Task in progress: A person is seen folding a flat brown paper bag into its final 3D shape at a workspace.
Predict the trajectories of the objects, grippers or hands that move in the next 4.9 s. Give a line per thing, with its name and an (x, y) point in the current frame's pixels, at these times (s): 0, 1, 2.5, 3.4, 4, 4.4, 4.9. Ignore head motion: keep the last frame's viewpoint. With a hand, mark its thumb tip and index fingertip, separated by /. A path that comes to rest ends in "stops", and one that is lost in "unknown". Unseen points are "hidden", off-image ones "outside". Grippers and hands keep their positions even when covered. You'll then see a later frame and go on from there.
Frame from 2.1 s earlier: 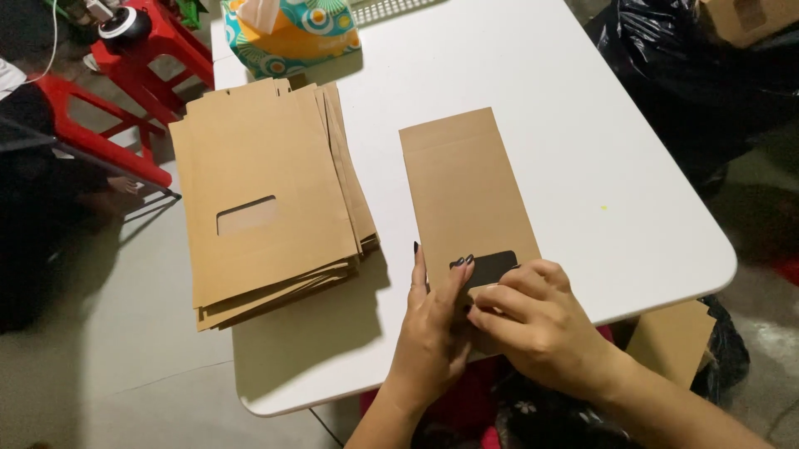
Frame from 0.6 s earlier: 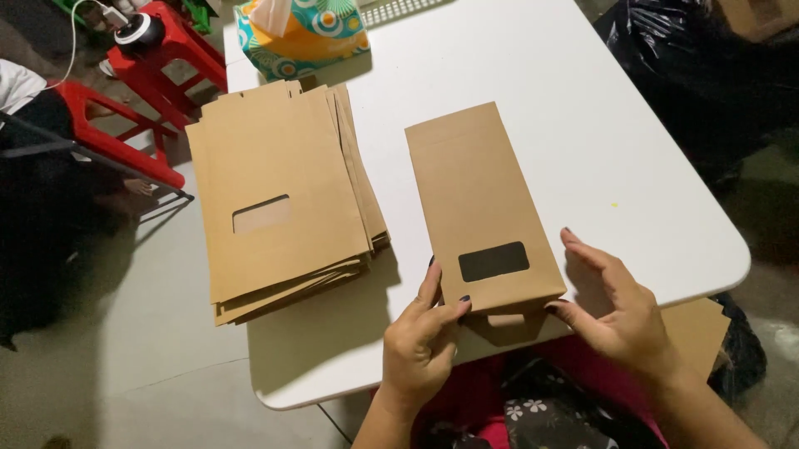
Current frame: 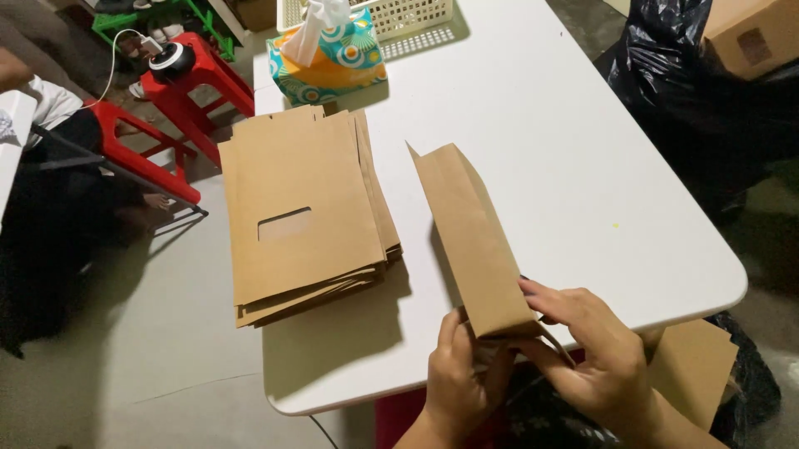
brown paper bag with window: (476, 246) (466, 240) (493, 271) (487, 253) (493, 254) (485, 257) (484, 255)
left hand: (507, 345)/(484, 311) (490, 338)/(493, 309) (456, 360)/(468, 308) (503, 349)/(510, 327) (486, 348)/(489, 320) (479, 348)/(488, 326) (484, 353)/(490, 324)
right hand: (520, 337)/(533, 298) (510, 329)/(508, 323) (524, 371)/(505, 310) (536, 354)/(512, 324) (551, 344)/(537, 318) (550, 343)/(539, 323) (533, 345)/(522, 326)

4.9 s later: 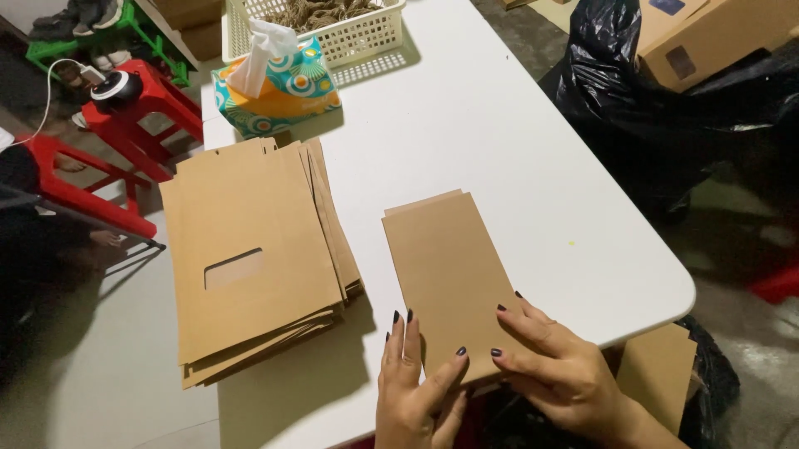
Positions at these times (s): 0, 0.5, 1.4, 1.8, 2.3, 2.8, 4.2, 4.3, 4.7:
brown paper bag with window: (454, 284) (447, 291) (449, 288) (451, 288) (453, 286) (460, 289) (466, 284) (465, 284) (473, 284)
left hand: (461, 386)/(464, 356) (471, 384)/(480, 350) (455, 382)/(456, 332) (465, 381)/(475, 350) (465, 379)/(478, 346) (460, 383)/(479, 351) (440, 385)/(454, 342) (440, 384)/(454, 344) (427, 401)/(443, 358)
right hand: (508, 375)/(496, 356) (516, 370)/(504, 353) (452, 398)/(446, 394) (509, 372)/(513, 367) (531, 367)/(526, 351) (543, 374)/(532, 358) (547, 363)/(538, 348) (545, 365)/(538, 350) (551, 358)/(543, 347)

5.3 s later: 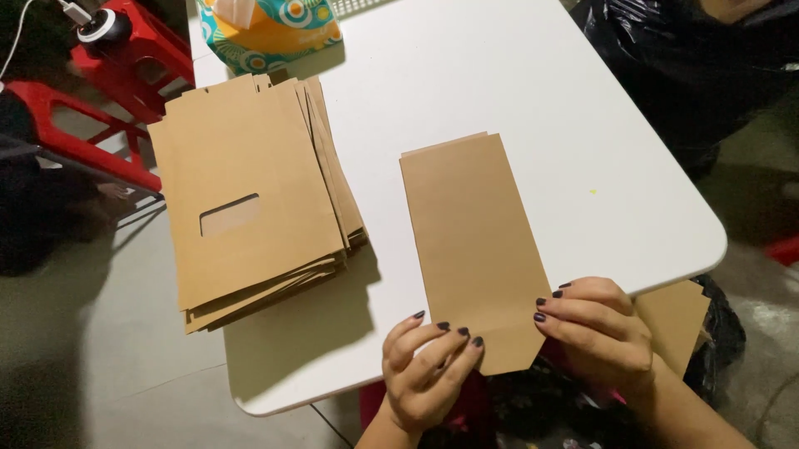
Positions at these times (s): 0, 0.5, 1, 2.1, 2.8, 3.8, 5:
brown paper bag with window: (474, 242) (463, 243) (462, 239) (466, 230) (471, 238) (489, 234) (485, 235)
left hand: (477, 344)/(477, 349) (470, 345)/(482, 345) (466, 350)/(476, 354) (466, 333)/(462, 290) (452, 353)/(438, 283) (539, 349)/(531, 317) (521, 353)/(516, 345)
right hand: (545, 330)/(540, 322) (539, 332)/(528, 336) (535, 337)/(519, 345) (518, 308)/(512, 297) (538, 322)/(536, 306) (558, 358)/(554, 339) (545, 358)/(544, 351)

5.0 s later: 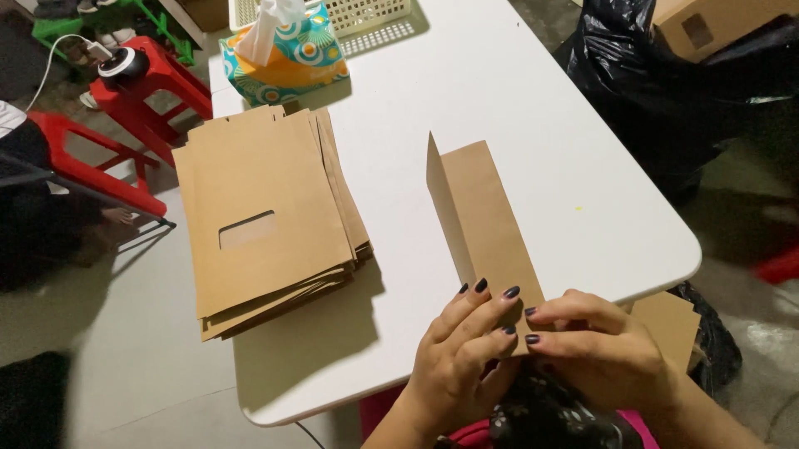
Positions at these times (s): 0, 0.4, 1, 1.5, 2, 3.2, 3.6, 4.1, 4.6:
brown paper bag with window: (481, 243) (518, 235) (466, 249) (495, 240) (489, 240) (447, 249) (448, 243) (461, 230) (455, 232)
left hand: (516, 350)/(510, 339) (527, 358)/(459, 276) (513, 352)/(508, 324) (526, 345)/(519, 316) (519, 344)/(514, 310) (490, 354)/(465, 324) (449, 358)/(411, 313) (455, 341)/(441, 298) (458, 349)/(447, 316)
right hand: (538, 354)/(536, 347) (574, 352)/(581, 329) (535, 352)/(522, 311) (558, 358)/(557, 330) (538, 349)/(527, 341) (506, 350)/(495, 292) (509, 342)/(508, 291) (516, 326)/(530, 277) (513, 331)/(510, 301)

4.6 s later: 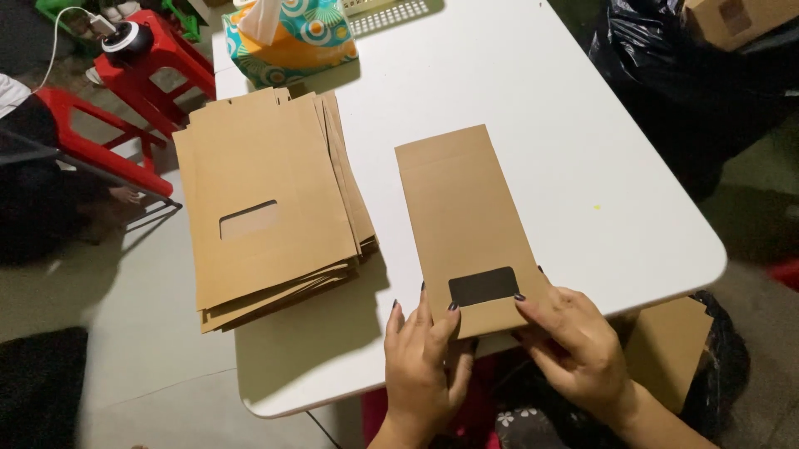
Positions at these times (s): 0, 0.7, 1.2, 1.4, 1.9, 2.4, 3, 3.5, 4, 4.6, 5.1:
brown paper bag with window: (467, 229) (469, 223) (463, 224) (462, 221) (460, 221) (465, 227) (466, 226) (466, 220) (472, 236) (513, 273) (521, 288)
left hand: (465, 351)/(455, 317) (461, 352)/(428, 350) (451, 348)/(468, 345) (452, 346)/(467, 341) (448, 353)/(461, 344) (451, 347)/(409, 295) (481, 349)/(464, 289) (469, 328)/(464, 293) (474, 353)/(413, 274) (437, 338)/(421, 274) (446, 335)/(437, 288)
right hand: (524, 334)/(523, 304) (549, 347)/(564, 335) (535, 330)/(519, 332) (517, 331)/(514, 329) (530, 323)/(524, 324) (548, 335)/(556, 280) (511, 329)/(510, 288) (522, 320)/(515, 300) (542, 341)/(532, 290) (531, 321)/(518, 268) (535, 311)/(529, 254)

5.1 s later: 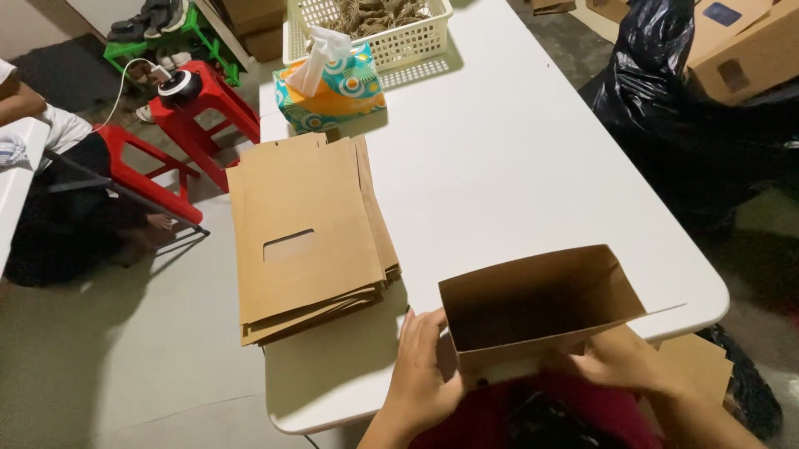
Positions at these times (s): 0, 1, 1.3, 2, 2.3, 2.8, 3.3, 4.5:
brown paper bag with window: (534, 318) (499, 254) (491, 248) (485, 247) (493, 241) (491, 243) (491, 254) (486, 238)
left hand: (463, 361)/(456, 315) (487, 372)/(476, 299) (497, 358)/(476, 297) (489, 352)/(484, 360) (480, 348)/(485, 347) (486, 351)/(491, 361) (493, 386)/(499, 381) (494, 381)/(504, 369)
right hand: (547, 341)/(542, 288) (566, 310)/(553, 269) (538, 364)/(536, 302) (544, 346)/(540, 344) (540, 344)/(536, 341) (541, 345)/(538, 350) (547, 391)/(546, 376) (557, 383)/(544, 364)

